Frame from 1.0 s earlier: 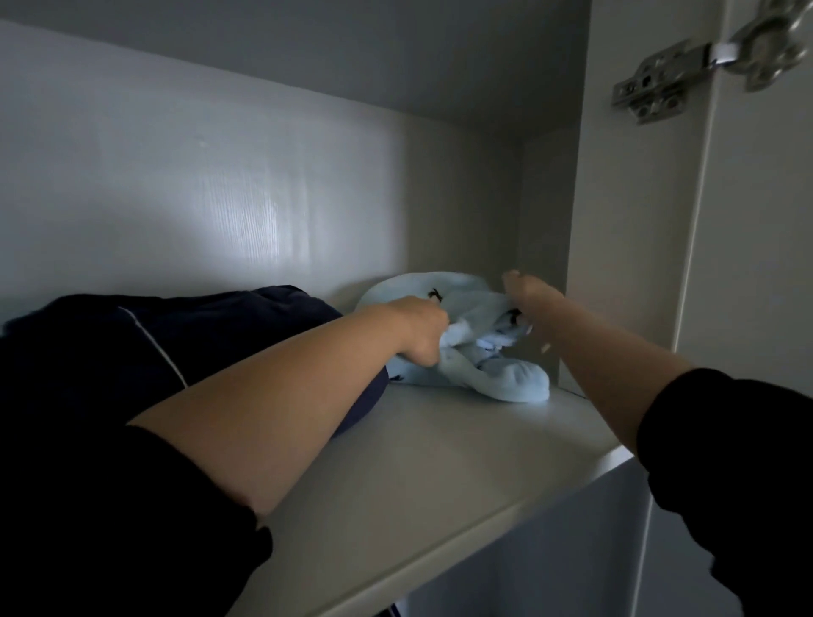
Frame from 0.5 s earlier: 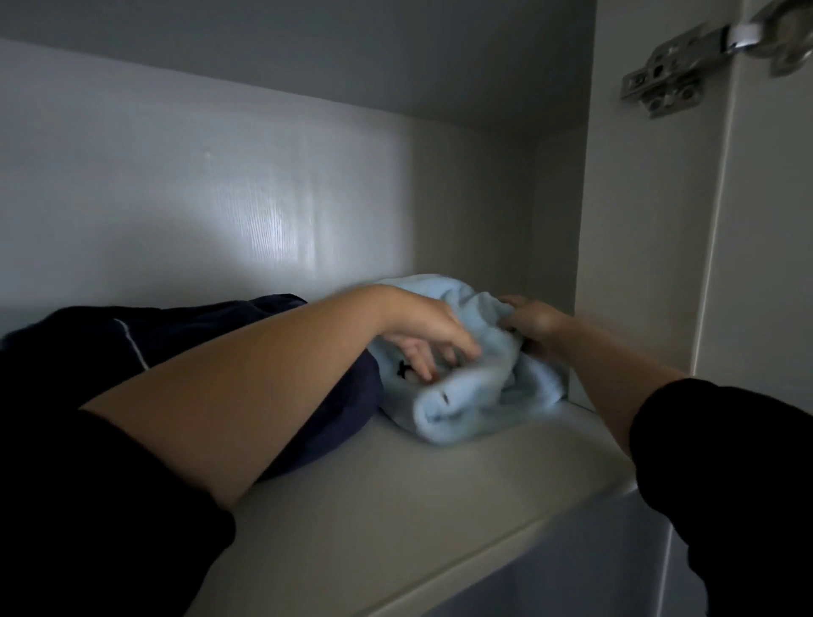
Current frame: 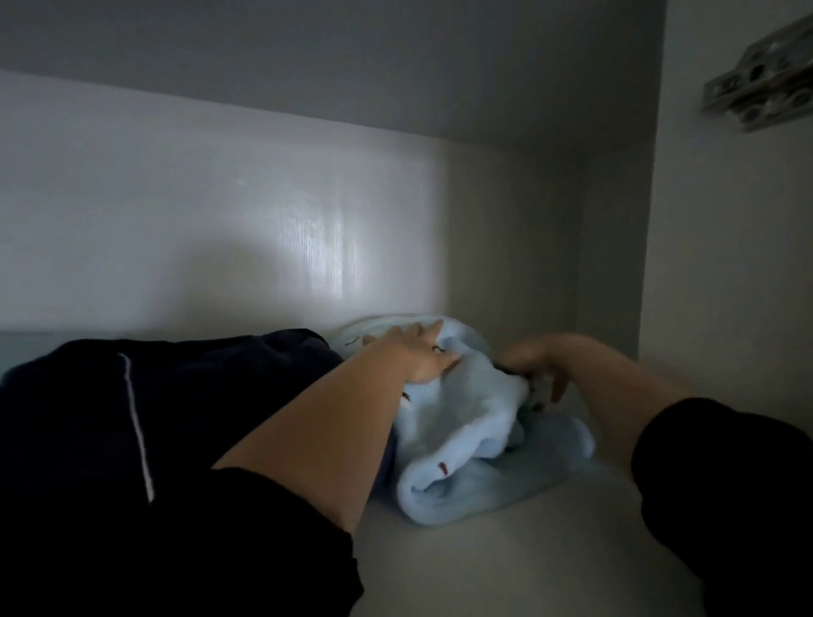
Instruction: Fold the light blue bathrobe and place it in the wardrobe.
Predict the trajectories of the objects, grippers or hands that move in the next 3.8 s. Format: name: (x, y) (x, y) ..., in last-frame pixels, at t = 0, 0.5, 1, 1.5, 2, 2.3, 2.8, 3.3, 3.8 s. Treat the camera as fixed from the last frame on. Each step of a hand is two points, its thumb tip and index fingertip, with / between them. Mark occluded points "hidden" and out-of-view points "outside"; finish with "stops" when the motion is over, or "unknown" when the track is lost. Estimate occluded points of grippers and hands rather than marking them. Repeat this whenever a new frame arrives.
light blue bathrobe: (460, 417) (442, 419) (451, 408) (450, 408) (460, 409) (459, 411) (448, 410) (429, 404) (435, 389)
left hand: (455, 347)/(436, 318) (417, 355)/(402, 359) (425, 348)/(415, 338) (438, 357)/(430, 354) (438, 360)/(432, 358) (438, 358)/(432, 356) (418, 349)/(406, 333) (411, 349)/(395, 334) (467, 414)/(451, 385)
right hand: (491, 371)/(499, 392) (431, 349)/(436, 344) (492, 455)/(467, 380) (515, 396)/(516, 387) (511, 371)/(494, 389) (525, 392)/(527, 387) (471, 398)/(473, 396) (432, 365)/(437, 356) (489, 404)/(493, 376)

